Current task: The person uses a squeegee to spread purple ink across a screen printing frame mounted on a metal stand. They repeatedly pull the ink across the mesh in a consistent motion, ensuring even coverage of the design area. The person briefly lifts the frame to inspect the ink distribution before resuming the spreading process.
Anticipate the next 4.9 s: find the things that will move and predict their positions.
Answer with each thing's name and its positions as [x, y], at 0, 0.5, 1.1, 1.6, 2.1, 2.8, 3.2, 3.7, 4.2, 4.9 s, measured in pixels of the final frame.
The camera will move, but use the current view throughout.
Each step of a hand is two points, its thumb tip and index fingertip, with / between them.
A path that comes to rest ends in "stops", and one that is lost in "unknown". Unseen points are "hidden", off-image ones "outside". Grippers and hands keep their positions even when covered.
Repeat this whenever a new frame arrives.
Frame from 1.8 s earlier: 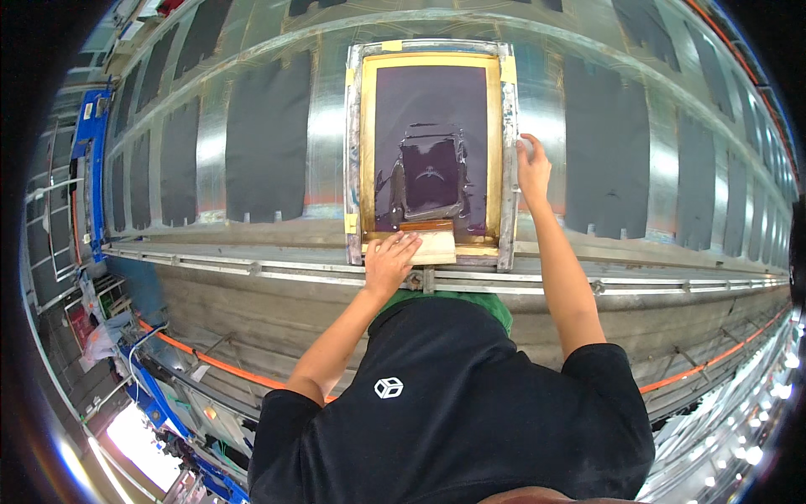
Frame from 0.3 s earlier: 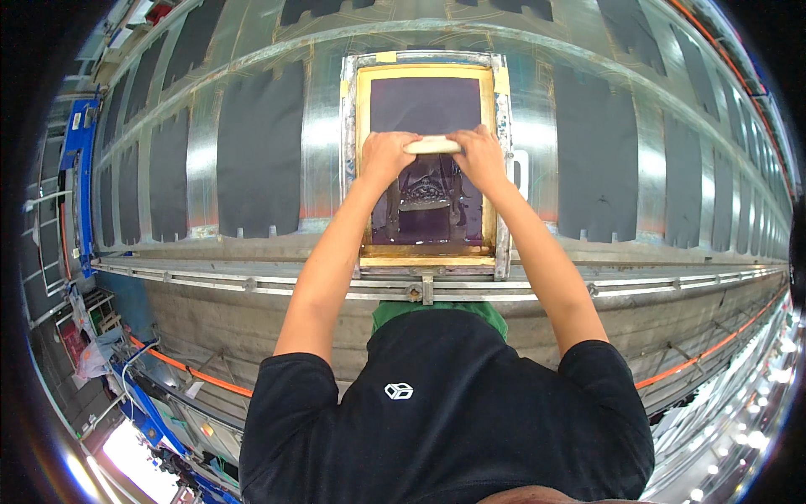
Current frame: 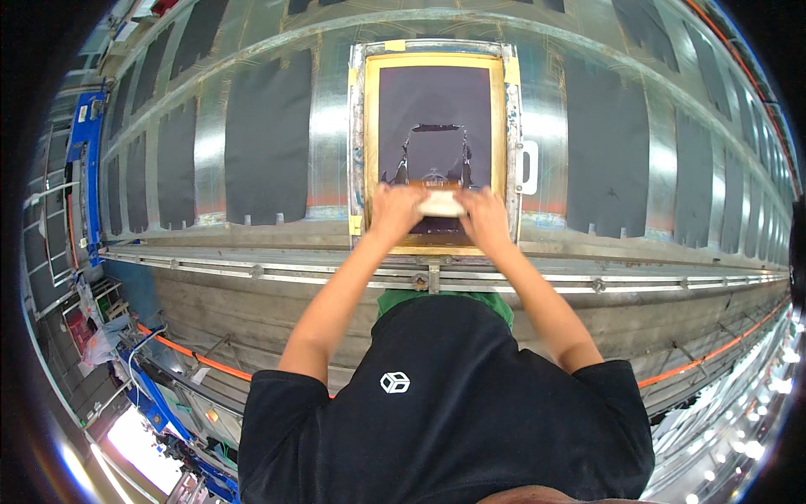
yellow-edged screen printing frame: [435, 146] [432, 146] [296, 153] [292, 156] [278, 159] [278, 159] [278, 159] [290, 156] [245, 159] [194, 177]
wooden squeegee: [437, 202] [449, 223] [308, 229] [286, 239] [282, 180] [281, 212] [285, 172] [277, 157] [261, 227] [199, 244]
left hand: [418, 208]/[427, 194] [431, 237]/[444, 216] [295, 243]/[301, 224] [274, 249]/[277, 231] [269, 194]/[274, 178] [269, 216]/[275, 200] [271, 181]/[276, 169] [265, 172]/[270, 156] [252, 242]/[250, 222] [195, 257]/[192, 239]
right hand: [463, 215]/[457, 193] [525, 131]/[528, 127] [373, 124]/[383, 123] [353, 134]/[365, 127] [297, 195]/[293, 177] [300, 222]/[292, 203] [301, 183]/[295, 167] [358, 146]/[369, 132] [307, 127]/[314, 121] [223, 158]/[230, 152]

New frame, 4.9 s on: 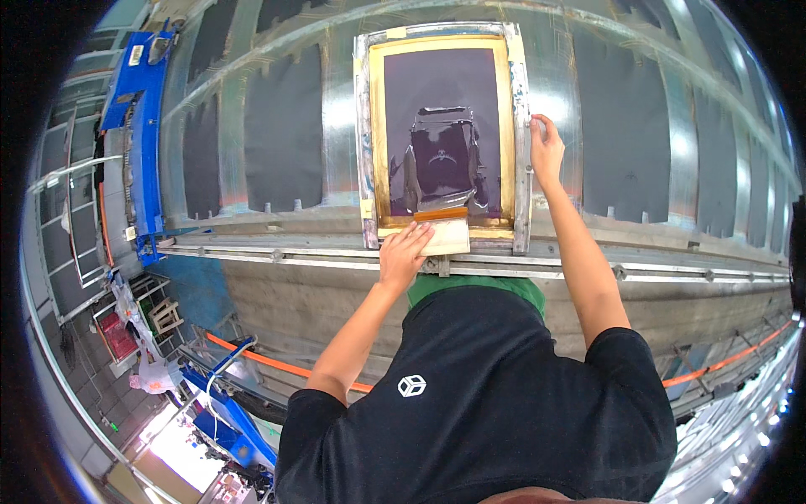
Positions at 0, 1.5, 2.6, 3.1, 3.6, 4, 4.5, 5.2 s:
yellow-edged screen printing frame: [442, 132] [441, 134] [440, 131] [298, 145] [291, 151] stops
wooden squeegee: [441, 234] [444, 158] [440, 207] [314, 213] [306, 207] [299, 169] [297, 158] [304, 193]
left hand: [422, 253]/[431, 226] [424, 168]/[432, 151] [417, 223]/[429, 200] [304, 234]/[304, 211] [293, 223]/[295, 204] [287, 184]/[292, 166] [285, 170]/[290, 157] [291, 201]/[297, 190]
right hand: [533, 120]/[535, 116] [474, 171]/[466, 150] [538, 108]/[539, 102] [376, 119]/[379, 113] [357, 132]/[370, 118] [318, 182]/[313, 164] [316, 168]/[310, 153] [321, 211]/[316, 194]

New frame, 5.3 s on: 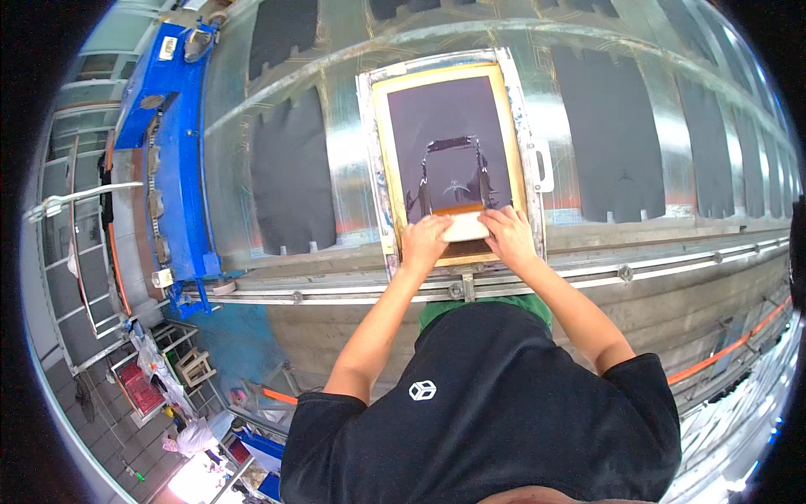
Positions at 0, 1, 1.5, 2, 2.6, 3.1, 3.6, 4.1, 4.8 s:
yellow-edged screen printing frame: [450, 160] [356, 175] [306, 188] [287, 195] [287, 195] [287, 195] [287, 195] [303, 189] [233, 207]
wooden squeegee: [462, 224] [387, 239] [324, 260] [302, 188] [305, 191] [301, 193] [313, 233] [318, 237] [225, 248]
left hand: [441, 226]/[449, 212] [377, 262]/[377, 237] [316, 277]/[314, 258] [294, 200]/[298, 189] [295, 201]/[298, 191] [294, 205]/[295, 192] [301, 241]/[304, 226] [310, 252]/[309, 235] [216, 263]/[231, 244]
right hand: [485, 234]/[482, 213] [444, 136]/[447, 131] [372, 161]/[377, 155] [318, 200]/[313, 178] [326, 201]/[318, 187] [320, 202]/[313, 188] [339, 225]/[339, 207] [370, 147]/[377, 144] [340, 108]/[343, 86]

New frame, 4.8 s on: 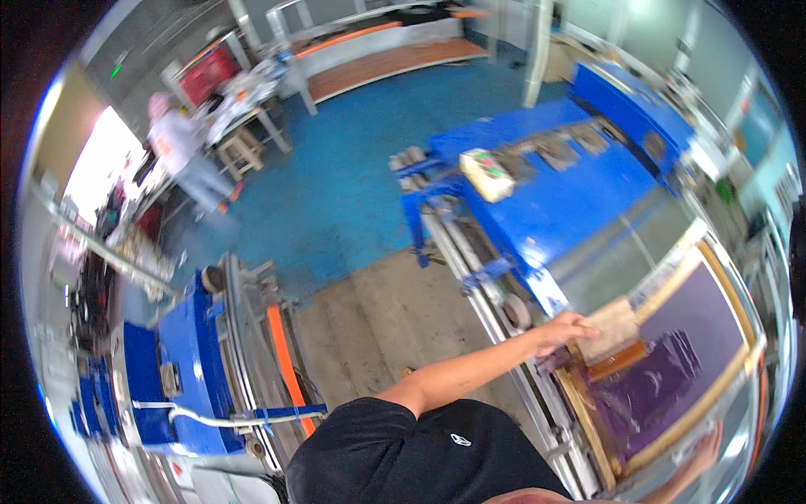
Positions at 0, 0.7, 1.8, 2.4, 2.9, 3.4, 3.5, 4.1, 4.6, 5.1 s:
yellow-edged screen printing frame: [665, 359] [413, 113] [344, 89] [435, 69] [492, 62] [540, 76] [550, 76] [608, 103] [644, 139] [675, 180]
wooden squeegee: [609, 336] [329, 140] [306, 110] [398, 73] [460, 60] [511, 65] [522, 65] [592, 86] [636, 121] [666, 158]
left hand: [597, 330]/[588, 323] [315, 148]/[324, 151] [304, 110]/[308, 114] [393, 72]/[395, 77] [455, 58]/[456, 63] [508, 61]/[510, 66] [516, 60]/[519, 66] [588, 79]/[589, 85] [636, 114]/[636, 121] [667, 150]/[665, 158]
right hand: [715, 428]/[720, 418] [554, 135]/[547, 137] [393, 90]/[393, 90] [468, 78]/[461, 86] [518, 74]/[513, 80] [551, 86]/[549, 88] [558, 81]/[557, 83] [611, 110]/[604, 109] [636, 135]/[636, 137] [677, 175]/[675, 180]

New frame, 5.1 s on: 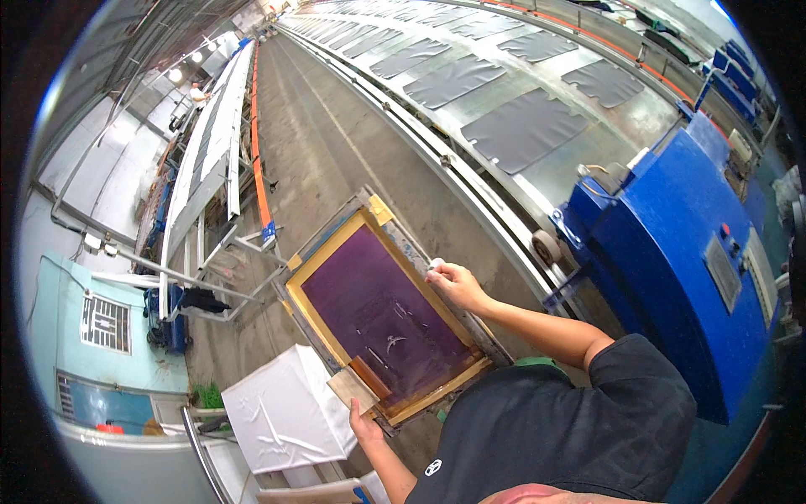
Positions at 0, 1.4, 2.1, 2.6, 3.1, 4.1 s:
yellow-edged screen printing frame: [382, 315] [536, 148] [525, 161] [521, 163] [516, 157] [516, 157]
wooden squeegee: [359, 386] [480, 122] [468, 132] [490, 176] [489, 169] [513, 152]
left hand: [350, 401]/[354, 391] [466, 118]/[474, 124] [462, 132]/[462, 134] [467, 171]/[487, 167] [479, 160]/[486, 166] [497, 145]/[508, 144]
right hand: [428, 276]/[428, 279] [595, 167]/[601, 169] [573, 179]/[583, 184] [566, 176]/[577, 181] [553, 158]/[568, 160] [518, 166]/[524, 155]

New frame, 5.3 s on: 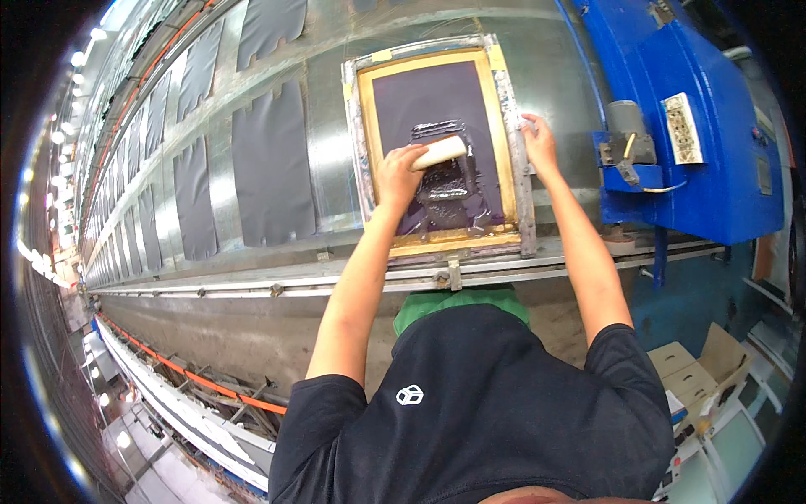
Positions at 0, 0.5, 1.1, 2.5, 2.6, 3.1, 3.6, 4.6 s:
yellow-edged screen printing frame: [437, 151] [370, 156] [293, 180] [276, 187] [276, 187] [276, 187] [276, 187] [217, 207]
wooden squeegee: [438, 154] [383, 227] [309, 250] [292, 231] [287, 214] [293, 230] [299, 228] [234, 258]
left hand: [421, 169]/[427, 149] [364, 248]/[373, 226] [298, 244]/[308, 238] [279, 240]/[283, 225] [274, 225]/[278, 210] [279, 235]/[283, 224] [284, 236]/[288, 225] [231, 270]/[226, 256]
right hand: [522, 123]/[525, 114] [452, 108]/[458, 105] [345, 146]/[354, 142] [311, 236]/[299, 218] [307, 221]/[295, 204] [313, 236]/[302, 218] [316, 237]/[307, 218] [255, 173]/[262, 169]

